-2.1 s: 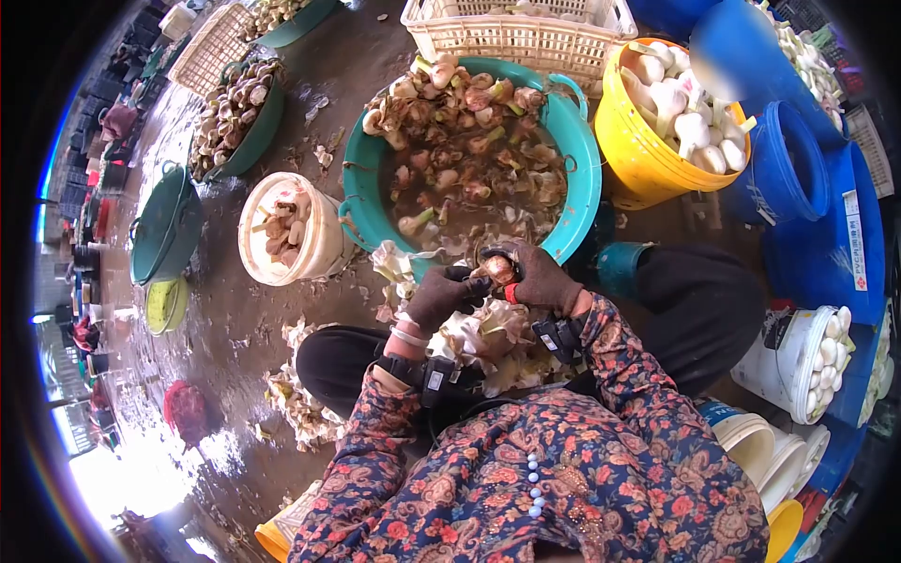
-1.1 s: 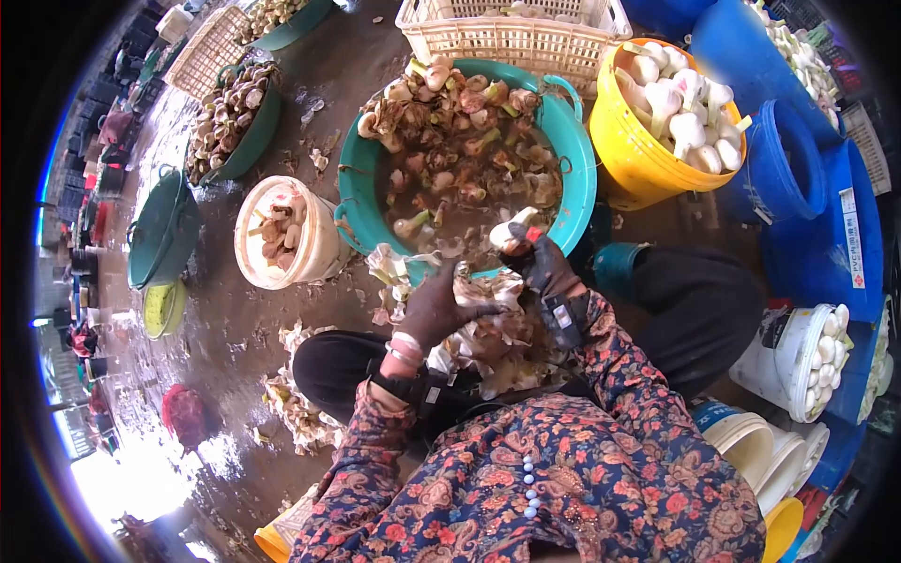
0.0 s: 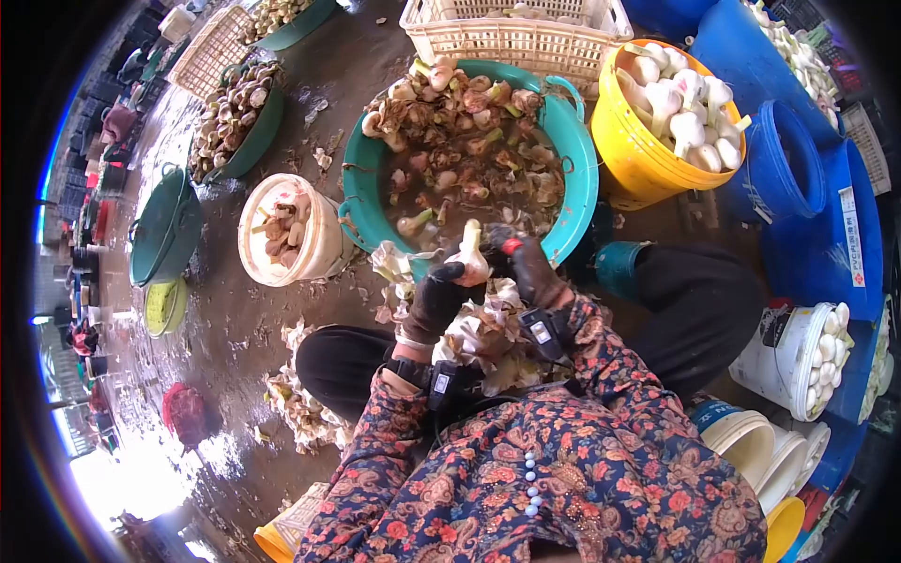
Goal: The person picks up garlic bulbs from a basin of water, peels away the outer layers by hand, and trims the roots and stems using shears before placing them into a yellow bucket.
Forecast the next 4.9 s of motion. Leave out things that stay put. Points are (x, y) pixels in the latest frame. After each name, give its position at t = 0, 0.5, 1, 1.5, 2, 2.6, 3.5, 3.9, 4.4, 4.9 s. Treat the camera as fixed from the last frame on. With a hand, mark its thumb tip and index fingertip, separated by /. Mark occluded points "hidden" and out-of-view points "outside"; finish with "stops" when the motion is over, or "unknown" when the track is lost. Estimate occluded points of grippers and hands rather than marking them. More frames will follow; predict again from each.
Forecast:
red-handled shears: (510, 246) (511, 256) (538, 233) (511, 252) (534, 236) (525, 249) (492, 222) (501, 238) (504, 265) (498, 274)
garlic bulb: (469, 262) (488, 276) (515, 253) (501, 269) (506, 251) (500, 258) hidden hidden hidden hidden
green-stemmed garlic bulb: (410, 225) (410, 225) (410, 225) (410, 225) (410, 225) (427, 221) (451, 216) (459, 232) (479, 267) (475, 264)
left hand: (471, 279)/(472, 251) (480, 273)/(476, 256) (475, 313)/(457, 283) (497, 288)/(488, 277) (479, 303)/(451, 262) (496, 321)/(497, 311) (463, 240)/(453, 223) (475, 256)/(467, 234) (489, 280)/(472, 251) (456, 261)/(461, 256)
right hand: (496, 237)/(489, 235) (499, 251)/(488, 238) (528, 220)/(526, 223) (496, 243)/(500, 241) (523, 223)/(500, 234) (511, 239)/(496, 249) (481, 214)/(500, 220) (486, 229)/(488, 239) (488, 254)/(487, 256) (489, 268)/(483, 250)

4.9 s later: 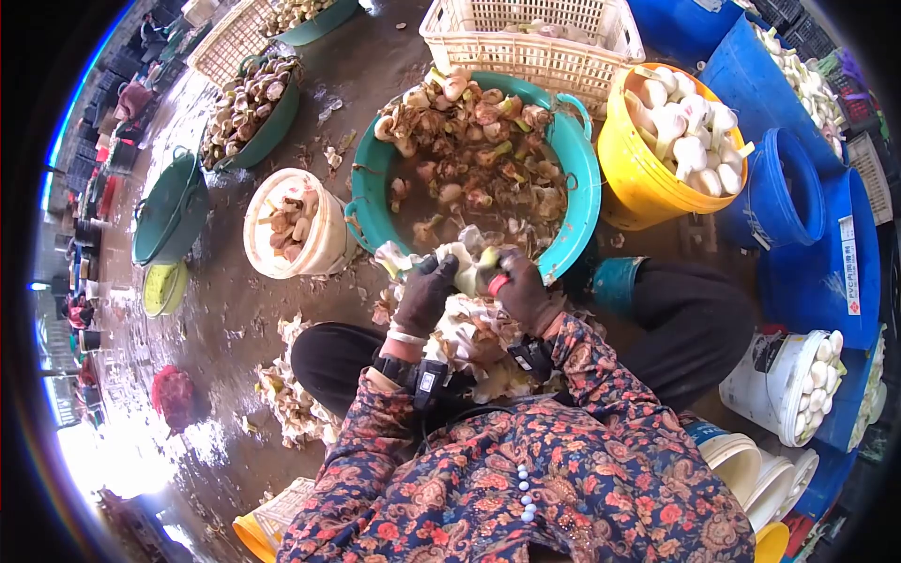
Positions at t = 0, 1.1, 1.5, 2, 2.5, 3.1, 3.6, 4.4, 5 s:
red-handled shears: (496, 283) (497, 235) (494, 254) (508, 264) (489, 290) (518, 242) stops
small garlic bulb: hidden (469, 232) (475, 250) (490, 272) (473, 274) (491, 249) (494, 258) stops
left hand: (457, 267)/(461, 263) (480, 246)/(473, 226) (488, 266)/(476, 244) (483, 274)/(476, 257) (463, 275)/(461, 257) (478, 261)/(476, 244) (486, 269)/(481, 254) (482, 259)/(478, 248) (485, 288)/(480, 279)
right hand: (488, 276)/(483, 258) (490, 223)/(503, 233) (484, 248)/(495, 254) (494, 253)/(489, 275) (485, 274)/(483, 259) (507, 226)/(499, 231) (496, 237)/(497, 244) (501, 234)/(492, 241) (501, 229)/(494, 241)

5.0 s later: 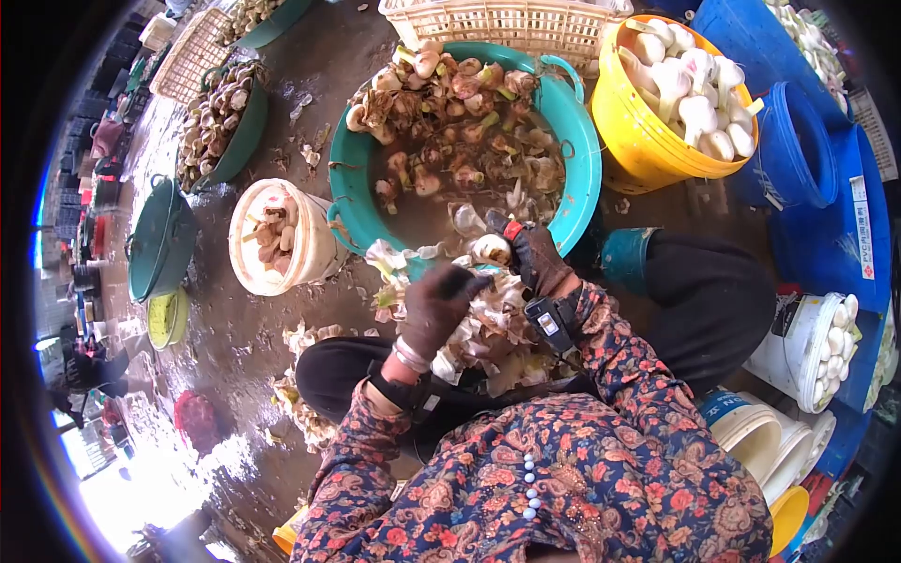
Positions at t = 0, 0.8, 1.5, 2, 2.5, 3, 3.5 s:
red-handled shears: (511, 229) (512, 229) (493, 145) (471, 202) (486, 192) hidden hidden
left hand: (486, 289)/(478, 279) (484, 250)/(478, 238) (439, 211)/(439, 191) (501, 194)/(495, 177) (570, 222)/(564, 202) (608, 268)/(598, 242) (570, 271)/(547, 243)
right hand: (495, 219)/(490, 231) (482, 239)/(475, 240) (491, 131)/(487, 138) (508, 194)/(513, 207) (515, 195)/(514, 202) (567, 216)/(538, 205) (582, 225)/(574, 240)

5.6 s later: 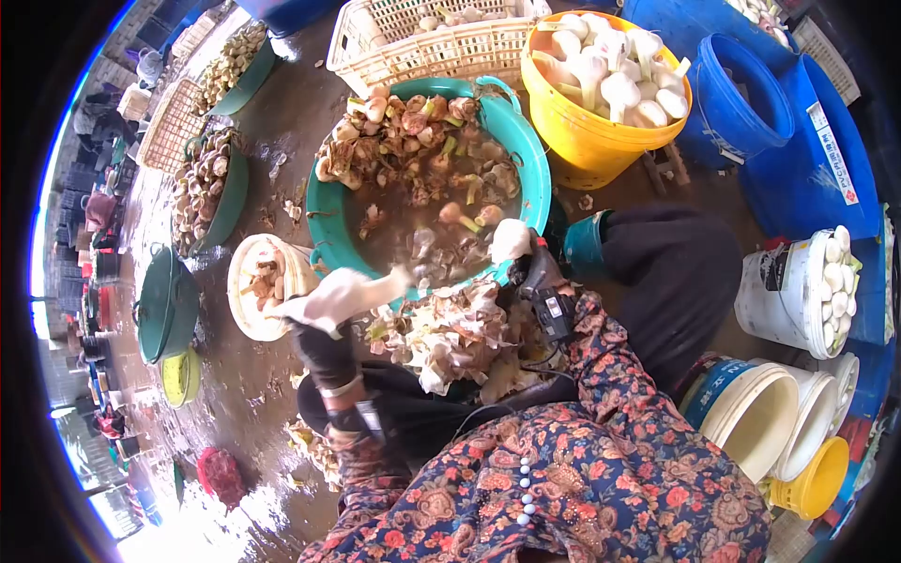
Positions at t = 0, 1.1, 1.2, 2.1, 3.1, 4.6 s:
red-handled shears: (539, 243) (488, 246) (483, 254) (497, 264) (533, 239) (634, 93)
long-stemmed garlic bulb: (453, 214) (462, 244) (462, 253) (474, 283) (506, 250) (656, 66)
left hand: (290, 310)/(318, 289) (477, 260)/(469, 240) (486, 278)/(467, 245) (459, 293)/(444, 251) (348, 322)/(352, 315) (501, 216)/(490, 196)
right hand: (528, 219)/(498, 222) (483, 239)/(496, 243) (481, 251)/(488, 247) (479, 253)/(458, 267) (522, 227)/(501, 233) (623, 75)/(652, 66)

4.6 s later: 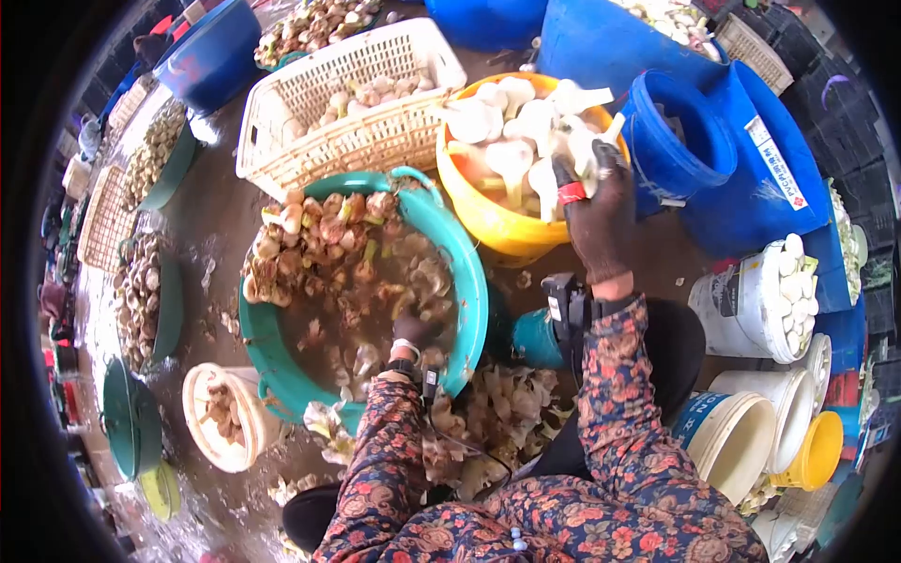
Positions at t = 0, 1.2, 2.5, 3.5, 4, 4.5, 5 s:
red-handled shears: (570, 191) (453, 372) (439, 413) (552, 92) (454, 277) (440, 389) (446, 401)
garlic bulb: hidden (424, 379) (417, 417) (523, 94) hidden hidden hidden
garlic bulb: hidden hidden hidden hidden (413, 334) (407, 403) (434, 423)
left hand: (439, 319)/(424, 298) (444, 399)/(421, 358) (384, 413)/(377, 397) (402, 294)/(385, 284) (424, 350)/(415, 326) (432, 423)/(406, 389) (421, 434)/(416, 421)
right hand: (557, 172)/(590, 152) (436, 367)/(451, 365) (423, 408)/(419, 394) (513, 97)/(524, 79) (445, 277)/(461, 270) (421, 391)/(427, 387) (424, 420)/(428, 419)

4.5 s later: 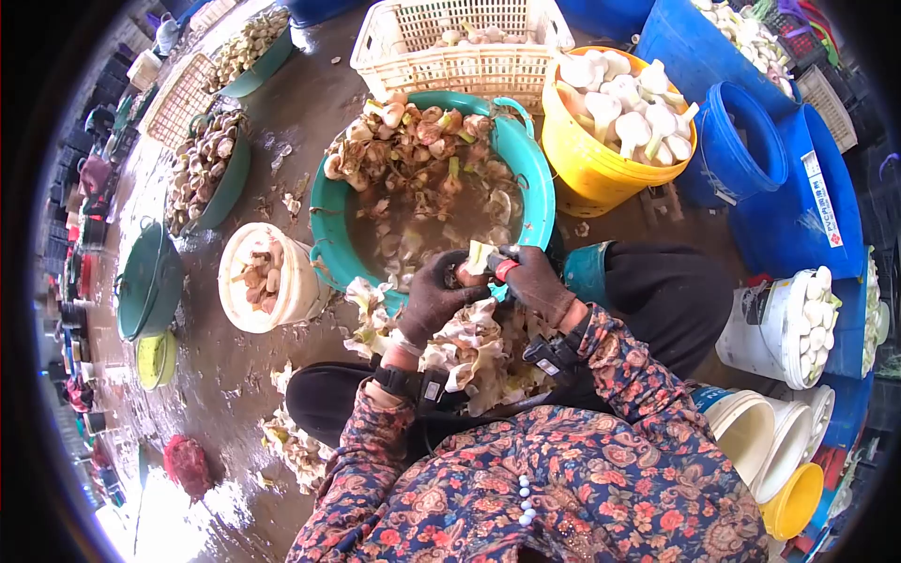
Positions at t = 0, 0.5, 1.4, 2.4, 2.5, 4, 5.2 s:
red-handled shears: (504, 267) (504, 283) (499, 290) (506, 260) (506, 259) (495, 155) (494, 239)
garlic bulb: (472, 270) (489, 298) (460, 298) (483, 255) (482, 253) (462, 145) hidden
brown green-stemmed garlic bulb: (450, 183) (450, 183) (450, 183) (450, 183) (450, 183) hidden (473, 257)
left hand: (489, 294)/(474, 259) (475, 302)/(475, 287) (432, 274)/(439, 271) (475, 279)/(459, 260) (479, 275)/(463, 254) (439, 201)/(424, 196) (467, 271)/(436, 226)
right hand: (488, 262)/(490, 265) (479, 294)/(480, 300) (478, 272)/(477, 264) (499, 249)/(482, 251) (500, 248)/(481, 249) (483, 144)/(471, 150) (487, 225)/(472, 246)

